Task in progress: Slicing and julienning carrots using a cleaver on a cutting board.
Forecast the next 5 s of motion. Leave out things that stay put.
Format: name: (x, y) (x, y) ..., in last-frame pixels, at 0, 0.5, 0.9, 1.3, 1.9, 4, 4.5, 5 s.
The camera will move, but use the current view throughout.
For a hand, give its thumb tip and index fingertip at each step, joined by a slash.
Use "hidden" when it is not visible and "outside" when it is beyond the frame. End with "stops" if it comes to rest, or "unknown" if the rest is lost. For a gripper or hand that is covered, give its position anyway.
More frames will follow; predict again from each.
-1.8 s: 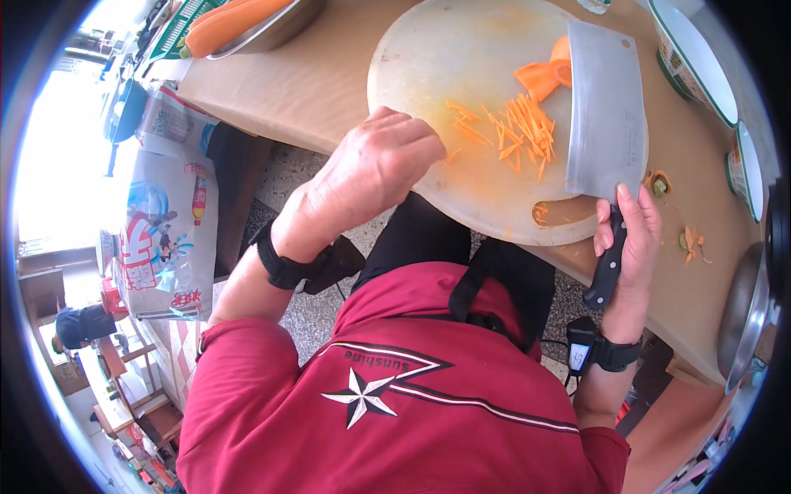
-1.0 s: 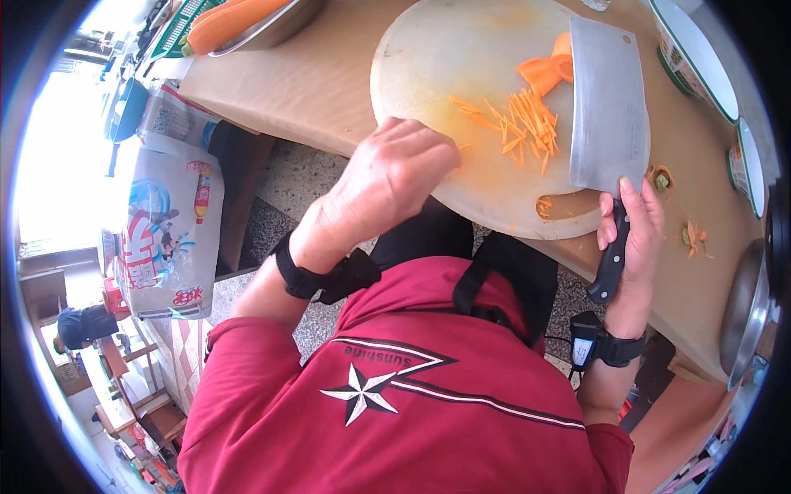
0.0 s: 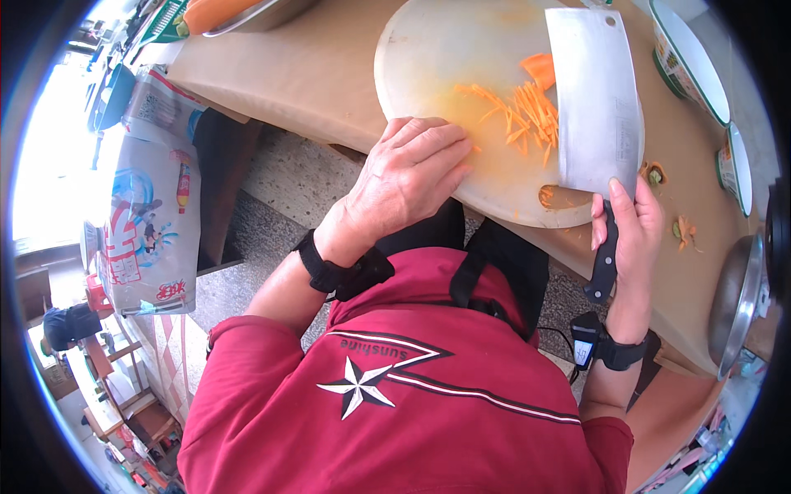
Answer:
cleaver with black handle: (598, 123) (511, 127) (501, 133) (501, 133) (508, 136) (490, 121) stops
right hand: (613, 180)/(600, 180) (561, 200)/(568, 202) (551, 198)/(566, 204) (555, 194)/(572, 200) (564, 196)/(585, 206) (538, 172)/(558, 185) (538, 173)/(557, 184) (536, 167)/(558, 183)

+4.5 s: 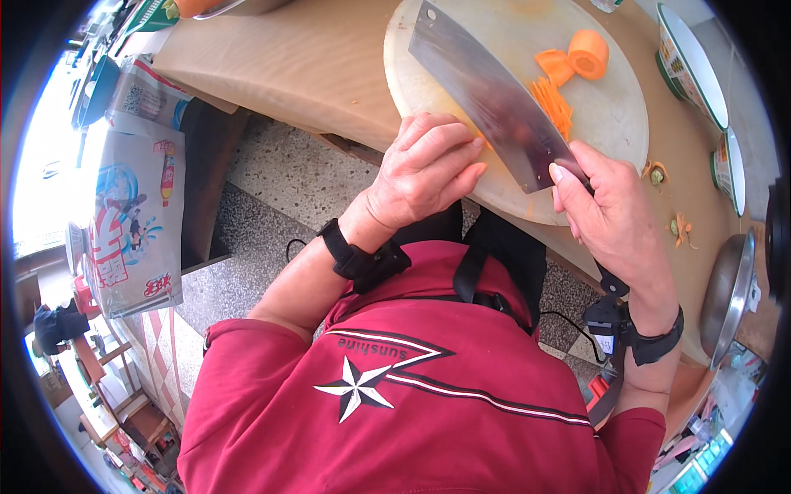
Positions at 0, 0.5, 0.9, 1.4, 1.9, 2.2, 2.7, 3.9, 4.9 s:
cleaver with black handle: (507, 117) (504, 113) (502, 114) (501, 114) (514, 78) (590, 105) (599, 117) (528, 169) (533, 182)
left hand: (475, 164)/(479, 144) (474, 162)/(481, 143) (473, 162)/(480, 143) (474, 162)/(479, 144) (473, 161)/(480, 144) (480, 154)/(489, 133) (496, 121)/(504, 87) (496, 218)/(516, 159) (491, 202)/(509, 103)
right hand: (554, 171)/(571, 182) (553, 165)/(572, 181) (552, 170)/(568, 182) (550, 167)/(564, 177) (549, 127)/(554, 143) (609, 152)/(592, 153) (615, 167)/(599, 164) (579, 211)/(577, 186) (592, 221)/(590, 197)

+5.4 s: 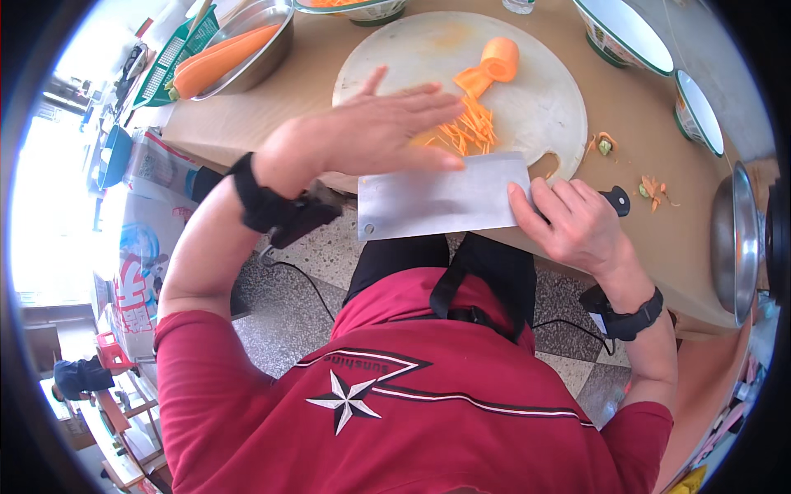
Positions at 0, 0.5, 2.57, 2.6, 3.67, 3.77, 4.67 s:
cleaver with black handle: (467, 194) (523, 181) (514, 186) (509, 186) (492, 188) (493, 180) (496, 91)
bunch of julienned carrot: (467, 126) (467, 126) (461, 142) (462, 142) (465, 139) (462, 129) (432, 27)
left hand: (448, 177)/(459, 107) (400, 196)/(384, 119) (490, 187)/(442, 110) (492, 187)/(444, 110) (425, 115)/(428, 111) (421, 113)/(422, 111) (393, 117)/(393, 113)
right hand: (536, 209)/(521, 189) (586, 217)/(580, 192) (544, 220)/(533, 230) (538, 220)/(528, 230) (519, 222)/(508, 230) unknown

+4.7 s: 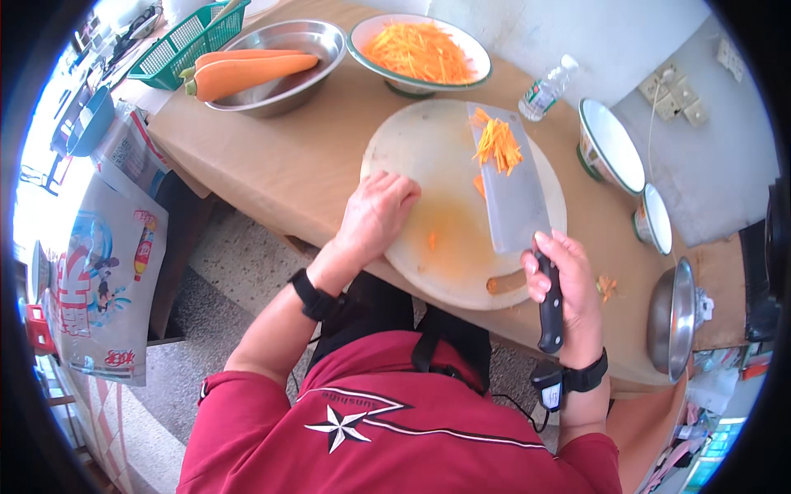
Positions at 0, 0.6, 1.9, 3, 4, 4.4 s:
cleaver with black handle: (517, 204) (467, 42) (480, 52) (504, 65) (523, 99) (520, 103)
bunch of julienned carrot: (497, 142) (429, 53) stops
left hand: (410, 196)/(411, 192) (415, 201)/(418, 194) (412, 204)/(421, 196) (503, 87)/(482, 34) (415, 42)/(419, 41) (415, 29)/(415, 28)
right hand: (540, 232)/(537, 243) (505, 79)/(507, 76) (505, 81)/(516, 84) (515, 85)/(510, 95) (548, 135)/(541, 144) (545, 136)/(539, 147)

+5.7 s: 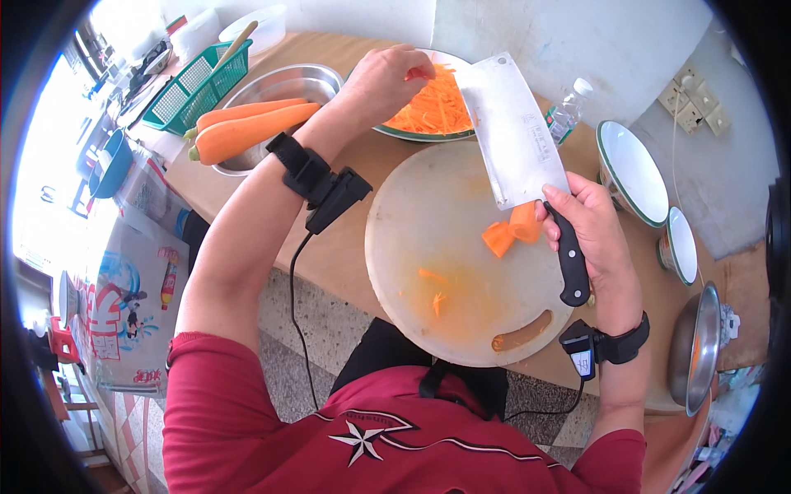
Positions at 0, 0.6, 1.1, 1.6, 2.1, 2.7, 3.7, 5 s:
cleaver with black handle: (519, 151) (520, 277) (500, 292) (490, 276) (485, 274) (484, 273) (490, 274) (463, 265)
left hand: (422, 81)/(424, 80) (420, 255)/(435, 250) (419, 282)/(436, 267) (429, 297)/(431, 272) (429, 297)/(429, 267) stops
right hand: (548, 186)/(539, 195) (549, 331)/(550, 334) (542, 341)/(545, 327) (540, 310)/(542, 303) (534, 307)/(541, 306) (532, 306)/(542, 307) (537, 307)/(551, 309) (513, 294)/(531, 294)

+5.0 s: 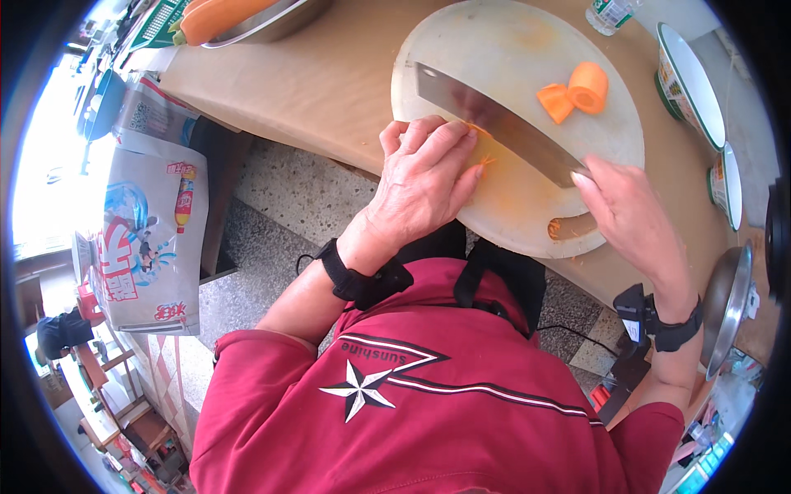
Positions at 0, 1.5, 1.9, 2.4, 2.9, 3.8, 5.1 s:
cleaver with black handle: (519, 136) (568, 172) (597, 163) (566, 157) (554, 154) (536, 156) (580, 169)
thin carrot slice: (477, 128) (484, 124) (484, 124) (481, 122) (483, 128) (480, 135) (507, 137)
left hand: (472, 173)/(474, 135) (497, 192)/(520, 154) (463, 151)/(474, 131) (484, 173)/(486, 137) (478, 175)/(481, 145) (478, 178)/(476, 143) (460, 158)/(474, 145)
right hand: (581, 179)/(600, 185) (598, 232)/(588, 243) (622, 227)/(612, 239) (607, 210)/(615, 220) (606, 220)/(607, 214) (597, 211)/(597, 199) (611, 215)/(602, 235)

